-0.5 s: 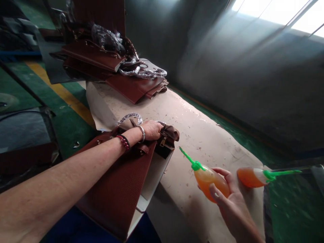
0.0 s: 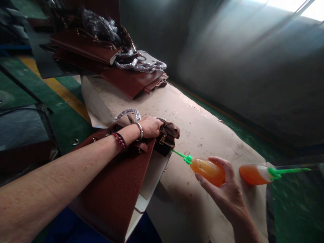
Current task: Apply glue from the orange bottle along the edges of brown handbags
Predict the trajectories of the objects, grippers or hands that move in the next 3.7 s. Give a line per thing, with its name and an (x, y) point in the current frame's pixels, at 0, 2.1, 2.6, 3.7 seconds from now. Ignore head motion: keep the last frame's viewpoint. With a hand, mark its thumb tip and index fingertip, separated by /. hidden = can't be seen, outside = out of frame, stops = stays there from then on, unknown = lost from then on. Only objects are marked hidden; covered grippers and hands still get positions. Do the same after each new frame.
orange glue bottle with green nozzle: (208, 171) (197, 187) (204, 172) (193, 196)
right hand: (199, 172)/(209, 160) (189, 192)/(196, 175) (196, 174)/(203, 163) (189, 203)/(191, 184)

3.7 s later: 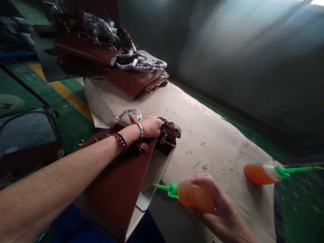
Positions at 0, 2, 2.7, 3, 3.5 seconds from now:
brown leather handbag: (127, 181) (132, 153) (144, 160) (155, 146) (158, 144)
orange glue bottle with green nozzle: (195, 196) (232, 213) (215, 206) (214, 198) (214, 194)
left hand: (159, 131)/(160, 132) (175, 96)/(176, 97) (170, 117)/(169, 118) (185, 111)/(184, 108) (191, 107)/(192, 106)
right hand: (192, 202)/(194, 183) (222, 217)/(227, 189) (207, 207)/(214, 190) (206, 198)/(214, 185) (207, 194)/(214, 182)

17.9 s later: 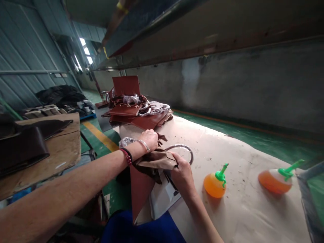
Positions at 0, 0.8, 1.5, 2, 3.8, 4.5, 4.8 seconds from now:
brown leather handbag: (151, 182) (158, 185) (158, 184) stops
orange glue bottle with green nozzle: (215, 185) (215, 185) (215, 185) (215, 185) (233, 188) (230, 184) (230, 184)
left hand: (160, 146)/(161, 143) (175, 166)/(171, 149) (183, 164)/(179, 153) (183, 162)/(176, 157) (187, 162)/(183, 157) stops
right hand: (171, 162)/(166, 153) (170, 143)/(171, 144) (177, 146)/(177, 148) (220, 189)/(221, 195) (225, 183)/(235, 179) (223, 180)/(232, 178) (223, 179)/(232, 178)

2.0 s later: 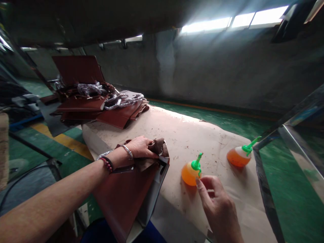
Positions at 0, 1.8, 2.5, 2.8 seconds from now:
orange glue bottle with green nozzle: (191, 173) (207, 175) (204, 172) (204, 172)
left hand: (159, 157)/(152, 153) (163, 157)/(160, 151) stops
right hand: (195, 180)/(197, 184) (200, 172)/(209, 164) (198, 170)/(206, 164) (197, 169)/(206, 164)

